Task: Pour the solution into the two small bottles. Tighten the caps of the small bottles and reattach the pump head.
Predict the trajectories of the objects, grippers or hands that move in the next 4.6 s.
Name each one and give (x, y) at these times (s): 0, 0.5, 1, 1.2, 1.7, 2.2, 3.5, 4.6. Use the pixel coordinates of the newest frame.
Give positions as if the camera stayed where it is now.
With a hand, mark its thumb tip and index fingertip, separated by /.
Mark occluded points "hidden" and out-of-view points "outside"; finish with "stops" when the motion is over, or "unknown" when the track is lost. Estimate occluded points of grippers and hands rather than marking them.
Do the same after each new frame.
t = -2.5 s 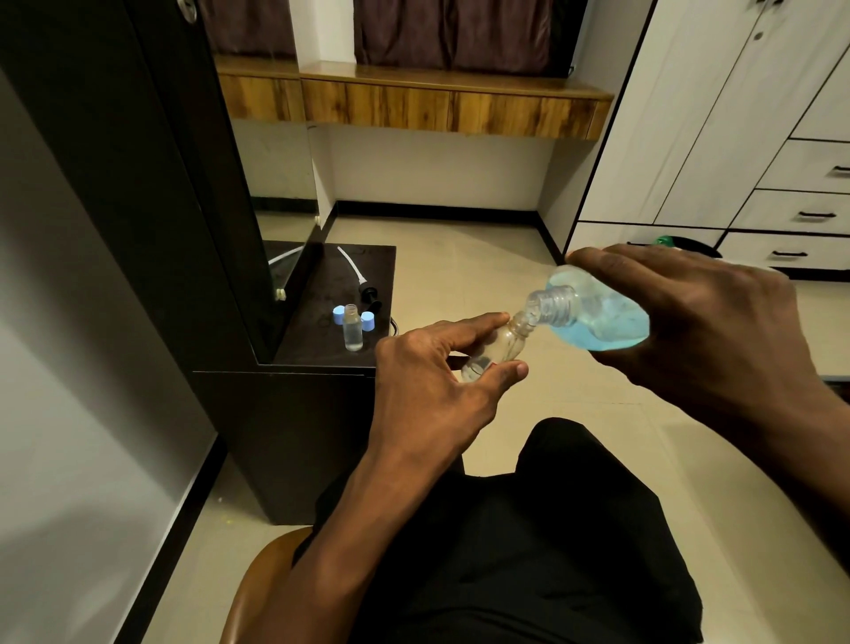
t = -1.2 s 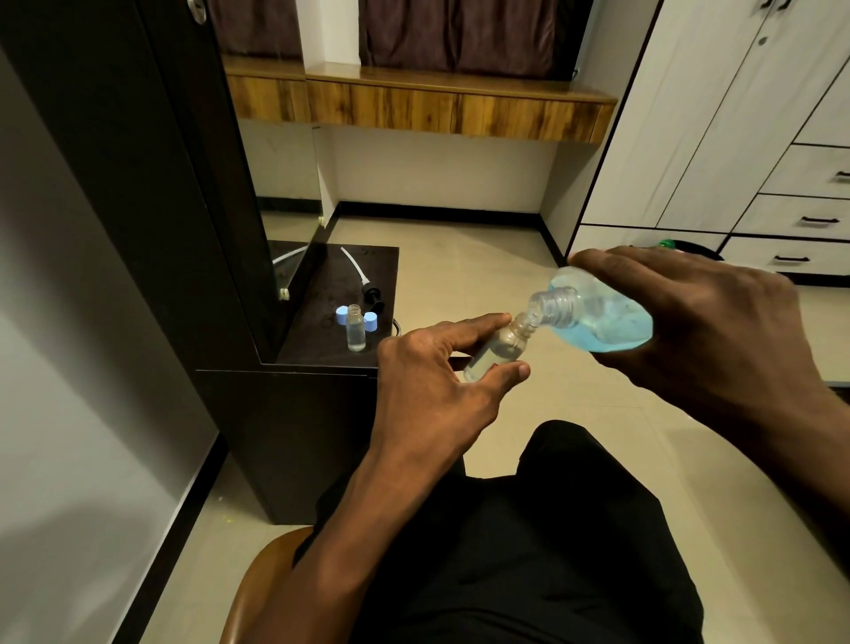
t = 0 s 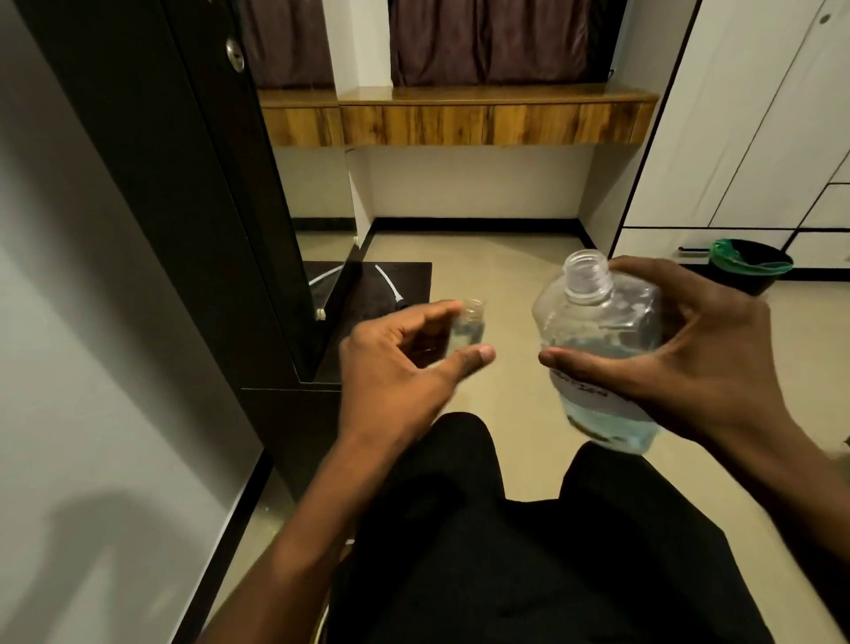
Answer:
large clear solution bottle with label: (600, 356) (506, 341) (488, 332) (488, 326) (446, 221) (373, 213) (355, 255) (341, 254)
small clear bottle: (466, 331) (358, 333) (364, 346) (363, 344) stops
left hand: (481, 351)/(457, 303) (369, 343)/(355, 313) (372, 356)/(357, 330) (374, 358)/(356, 329) (418, 235)/(403, 165) (395, 199)/(353, 169) (374, 258)/(327, 227) (373, 351)/(358, 327)
right hand: (552, 355)/(591, 268) (477, 344)/(515, 281) (468, 337)/(499, 279) (471, 331)/(495, 273) (437, 217)/(441, 172) (393, 213)/(370, 170) (372, 253)/(363, 219) (366, 333)/(374, 321)

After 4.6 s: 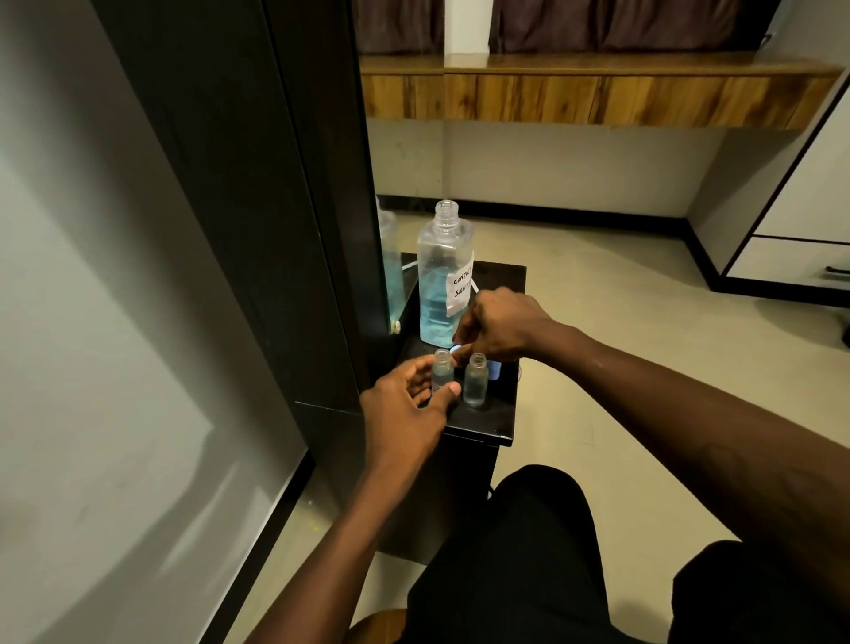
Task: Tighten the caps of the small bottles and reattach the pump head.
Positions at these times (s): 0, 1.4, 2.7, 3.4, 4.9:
small clear bottle: (442, 376) (498, 336) (483, 325) (455, 346) (442, 378)
small blue cap: (458, 353) (507, 296) (487, 287) (461, 313) (440, 354)
left hand: (458, 389)/(442, 354) (517, 338)/(491, 290) (498, 332)/(469, 286) (474, 355)/(450, 316) (503, 398)/(452, 374)
right hand: (448, 358)/(458, 342) (496, 288)/(524, 279) (497, 284)/(463, 260) (459, 322)/(434, 295) (510, 377)/(508, 379)

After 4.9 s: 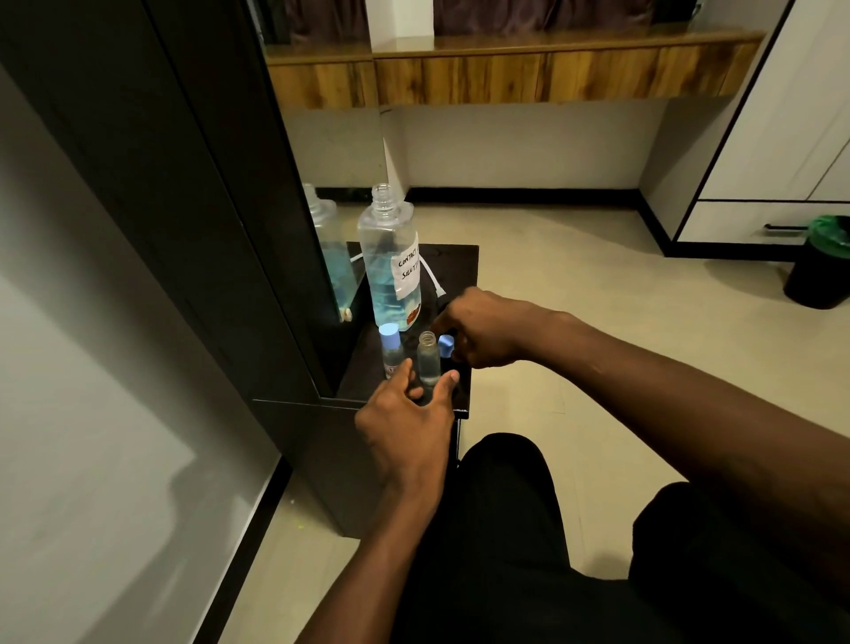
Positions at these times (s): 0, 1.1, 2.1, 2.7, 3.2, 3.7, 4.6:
small clear bottle: (428, 360) (449, 314) (486, 272) (486, 277) (474, 276) (465, 275) (426, 336)
small blue cap: (446, 345) (479, 248) (501, 210) (496, 216) (482, 214) (472, 218) (424, 303)
left hand: (454, 371)/(404, 354) (475, 323)/(437, 297) (515, 278)/(480, 254) (515, 280)/(479, 251) (504, 279)/(464, 247) (493, 279)/(449, 244) (434, 363)/(400, 341)
right hand: (461, 351)/(460, 353) (492, 256)/(461, 232) (503, 208)/(463, 187) (470, 211)/(469, 196) (454, 224)/(466, 208) (461, 231)/(441, 203) (417, 315)/(401, 293)

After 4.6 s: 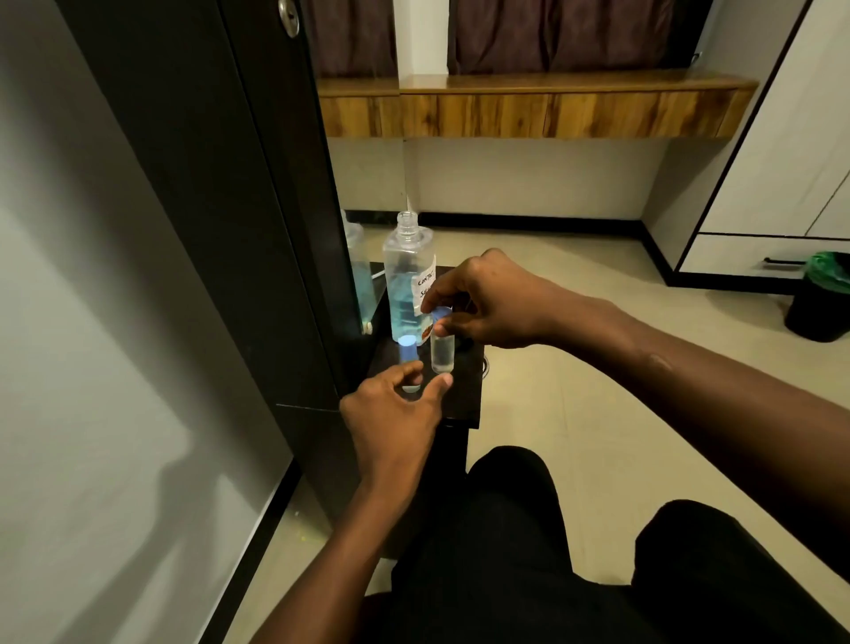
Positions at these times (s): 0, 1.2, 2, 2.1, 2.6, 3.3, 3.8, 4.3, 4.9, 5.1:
large clear solution bottle with label: (410, 280) (410, 280) (410, 280) (422, 266) (550, 232) (678, 346) (683, 338) (713, 315) (711, 312) (705, 317)
small clear bottle: (442, 348) (432, 371) stops
small blue cap: (442, 317) (430, 346) stops
black pump head with white tube: (458, 298) (458, 298) (457, 286) (464, 280) (752, 117) hidden hidden hidden hidden hidden
left hand: (450, 372)/(419, 352) (412, 255)/(367, 239) (450, 239)/(381, 215) (450, 235)/(394, 215) (571, 211)/(528, 156) (709, 321)/(682, 253) (700, 306)/(682, 237) (724, 275)/(706, 210) (746, 259)/(719, 187) (748, 265)/(713, 162)
right hand: (437, 328)/(422, 307) (495, 309)/(459, 302) (460, 328)/(443, 323) (474, 317)/(450, 313) (653, 205)/(618, 170) outside outside outside (720, 166)/(763, 143) (748, 138)/(744, 64)

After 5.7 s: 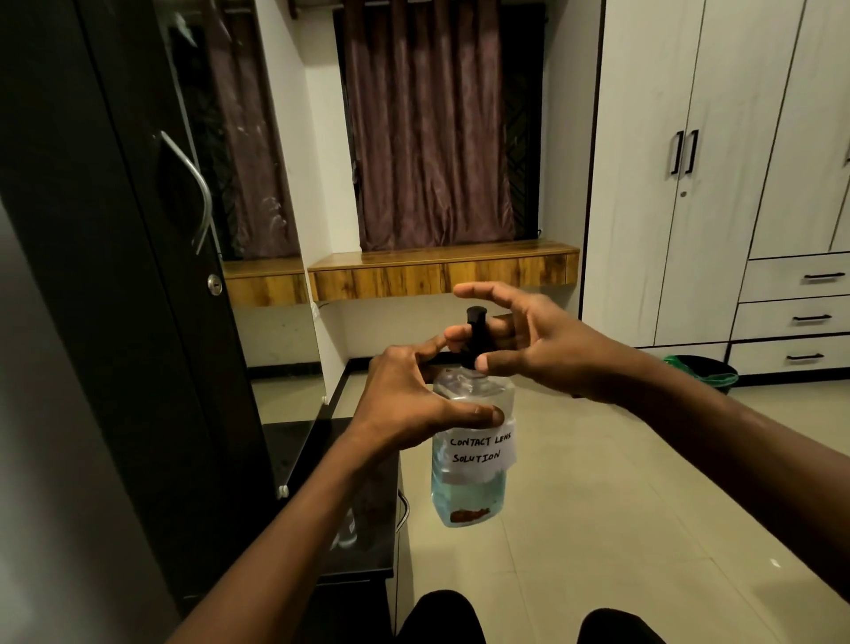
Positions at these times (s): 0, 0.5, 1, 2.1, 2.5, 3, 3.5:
large clear solution bottle with label: (471, 444) (463, 438) (446, 431) (340, 422) (333, 457) (326, 455) (333, 460)
black pump head with white tube: (477, 351) (467, 346) (448, 343) (340, 354) (329, 394) (321, 394) (319, 398)
left hand: (496, 411)/(460, 324) (484, 407)/(452, 328) (466, 405)/(429, 319) (344, 415)/(339, 389) (337, 452)/(331, 421) (326, 446)/(320, 422) (342, 420)/(302, 396)
right hand: (472, 369)/(461, 292) (466, 369)/(446, 301) (444, 366)/(432, 305) (327, 373)/(328, 334) (317, 413)/(319, 381) (304, 414)/(314, 375) (364, 371)/(382, 331)

